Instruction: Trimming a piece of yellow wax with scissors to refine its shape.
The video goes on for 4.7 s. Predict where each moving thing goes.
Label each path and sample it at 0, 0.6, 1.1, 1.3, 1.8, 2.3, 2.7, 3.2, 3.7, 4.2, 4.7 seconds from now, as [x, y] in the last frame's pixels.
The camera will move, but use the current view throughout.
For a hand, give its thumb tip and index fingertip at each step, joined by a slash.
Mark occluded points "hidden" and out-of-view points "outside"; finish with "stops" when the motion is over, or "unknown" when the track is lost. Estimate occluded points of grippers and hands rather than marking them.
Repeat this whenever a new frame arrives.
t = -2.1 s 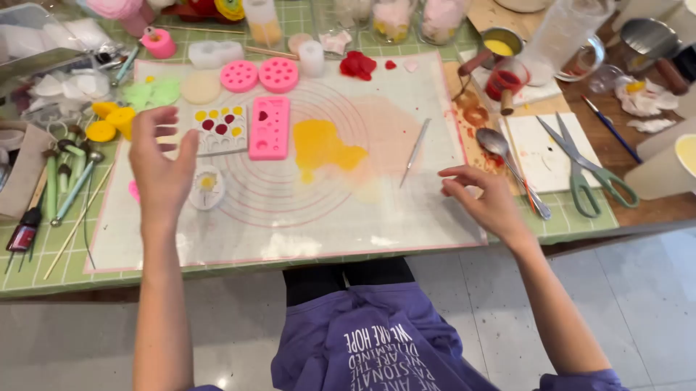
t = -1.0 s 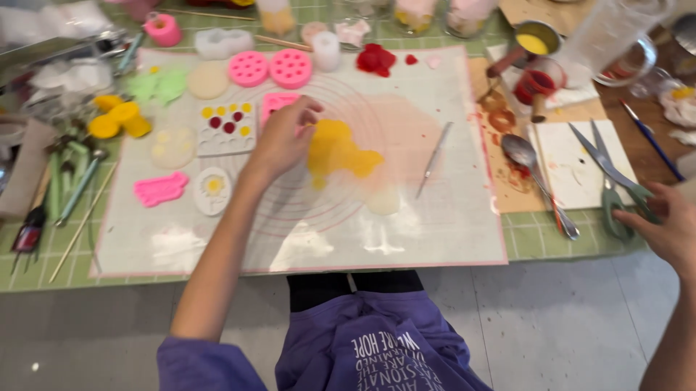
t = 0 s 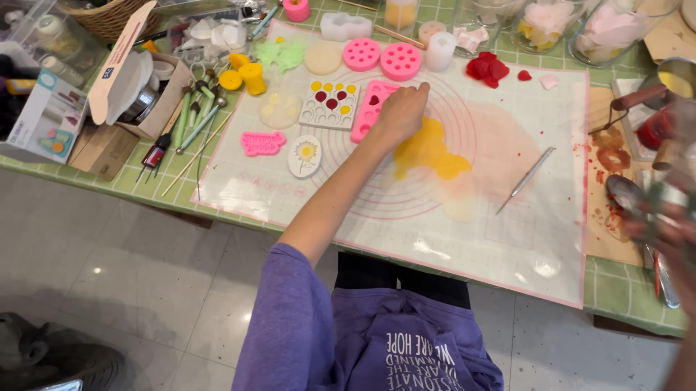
green-handled scissors: [663, 201] [521, 119] [546, 144] [552, 132] [591, 149] [597, 150] [560, 148] [547, 140] [555, 146] stops
left hand: [410, 112]/[421, 94] [407, 108]/[416, 89] [392, 105]/[397, 91] [389, 105]/[393, 95] [401, 108]/[402, 102] [420, 101]/[422, 94] [409, 105]/[415, 83] [420, 102]/[424, 89] [416, 100]/[418, 90] [424, 117]/[423, 107] [424, 120]/[423, 110]
right hand: [687, 226]/[673, 201] [534, 156]/[522, 138] [538, 173]/[532, 153] [540, 169]/[532, 147] [568, 183]/[557, 161] [575, 187]/[569, 165] [548, 185]/[544, 165] [550, 184]/[540, 169] [556, 186]/[548, 171] [561, 186]/[551, 171] [561, 187]/[551, 171]

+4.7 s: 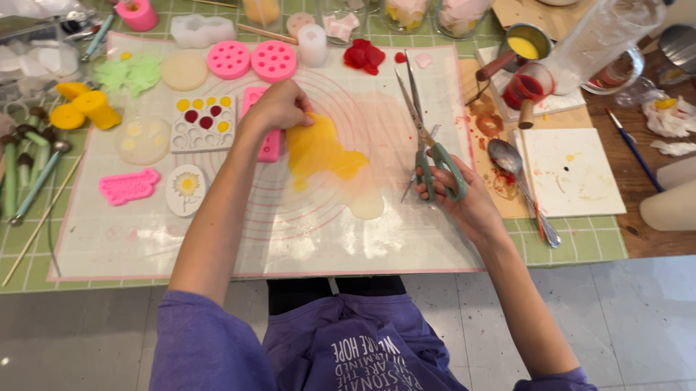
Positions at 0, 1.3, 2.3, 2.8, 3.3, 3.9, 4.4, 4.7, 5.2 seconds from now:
green-handled scissors: [424, 138] [457, 154] [420, 142] [391, 125] [366, 118] stops
small yellow wax piece: [313, 127] [309, 124] [284, 120] [285, 108] stops
yellow and white wax sheet: [332, 168] [326, 166] [312, 168] [318, 161] [320, 164] [321, 166] [322, 166] stops
left hand: [308, 124]/[305, 114] [317, 119]/[309, 114] [318, 110]/[310, 115] [318, 104]/[316, 114] stops
right hand: [440, 170]/[430, 155] [477, 204]/[449, 161] [432, 180]/[433, 137] [406, 161]/[401, 120] [385, 151]/[377, 114] [380, 153]/[370, 117] [380, 151]/[373, 119] [385, 147]/[377, 119] [385, 140]/[372, 116]

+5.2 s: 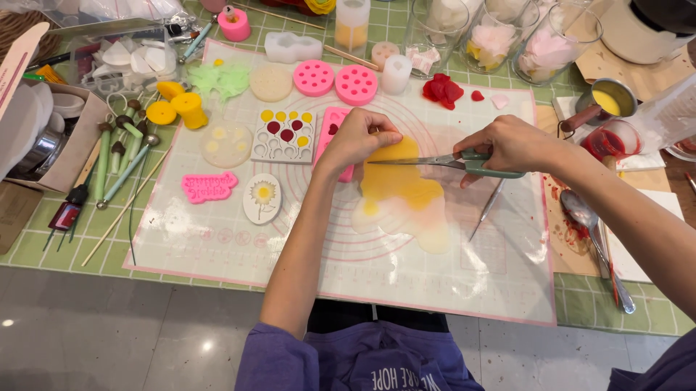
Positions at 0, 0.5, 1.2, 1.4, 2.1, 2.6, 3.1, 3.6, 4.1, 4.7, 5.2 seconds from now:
green-handled scissors: [448, 161] [449, 159] [454, 159] [453, 160] [459, 159] [449, 151] [409, 152] [409, 157] [458, 128] [481, 129] [515, 125]
small yellow wax piece: [396, 149] [396, 147] [388, 136] [385, 136] [379, 128] [382, 129] [384, 132] [382, 127] [336, 83] [432, 178] [445, 158]
left hand: [398, 138]/[396, 139] [397, 136]/[395, 139] [386, 124]/[384, 127] [382, 123]/[381, 125] [374, 117]/[372, 119] [377, 117]/[374, 118] [381, 120]/[378, 122] [377, 117]/[377, 118] [317, 83]/[334, 80] [443, 170]/[446, 172] [440, 161]/[445, 167]
right hand: [466, 183]/[454, 157] [467, 180]/[459, 157] [465, 187]/[463, 160] [465, 185]/[462, 161] [473, 184]/[462, 165] [466, 183]/[462, 150] [430, 183]/[425, 150] [428, 186]/[427, 152] [449, 154]/[464, 122] [454, 163]/[465, 133] [474, 152]/[485, 129]

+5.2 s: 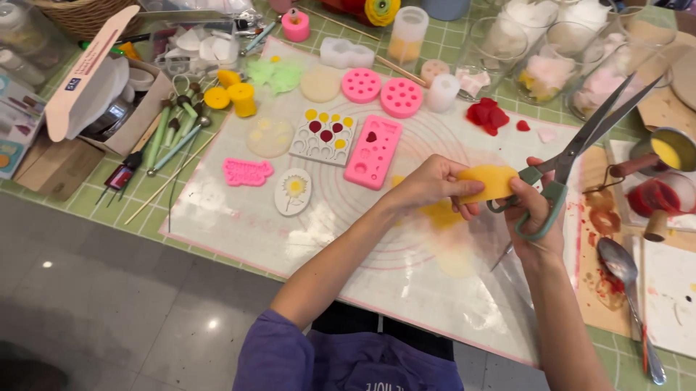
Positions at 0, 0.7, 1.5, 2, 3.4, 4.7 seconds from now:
green-handled scissors: [565, 161] [557, 168] [508, 175] [477, 191] stops
small yellow wax piece: [485, 182] [479, 178] [438, 131] [441, 135] [447, 141] [448, 142]
left hand: [479, 185]/[483, 191] [476, 181]/[474, 187] [435, 127]/[446, 125] [449, 140]/[455, 130] [456, 146]/[462, 139] [458, 147]/[463, 139]
right hand: [516, 182]/[532, 160] [503, 187]/[529, 162] [488, 201]/[489, 166] [470, 226]/[457, 190] [452, 221]/[461, 193] [452, 221]/[462, 188]

